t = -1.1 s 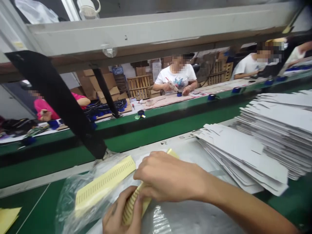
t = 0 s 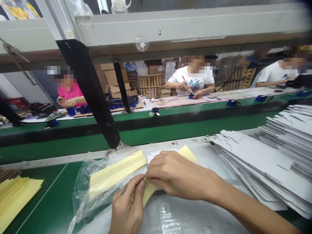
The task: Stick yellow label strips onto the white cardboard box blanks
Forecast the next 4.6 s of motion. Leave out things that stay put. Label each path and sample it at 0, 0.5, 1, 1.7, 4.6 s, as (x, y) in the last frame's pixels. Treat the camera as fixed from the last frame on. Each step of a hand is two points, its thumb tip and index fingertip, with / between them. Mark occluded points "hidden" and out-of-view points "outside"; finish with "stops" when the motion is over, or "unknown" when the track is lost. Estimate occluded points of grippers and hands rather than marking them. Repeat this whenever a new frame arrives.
yellow label backing strip: (152, 186) (182, 206) (183, 207) (182, 208) hidden
left hand: (142, 182)/(146, 177) (161, 202)/(169, 196) (163, 200)/(170, 195) (162, 203)/(169, 196) unknown
right hand: (152, 178)/(154, 185) (159, 148)/(158, 153) (161, 157)/(158, 160) (158, 158)/(157, 159) (209, 124)/(208, 120)

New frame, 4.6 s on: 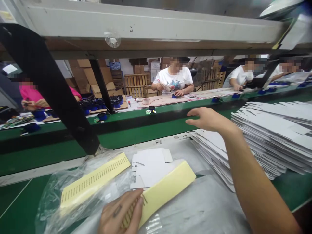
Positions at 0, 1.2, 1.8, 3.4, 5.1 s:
yellow label backing strip: hidden (133, 195) (158, 199) (158, 199) hidden
right hand: (186, 123)/(186, 118) (128, 186)/(131, 192) (141, 151)/(140, 154) (142, 154)/(142, 153) (204, 117)/(207, 109)

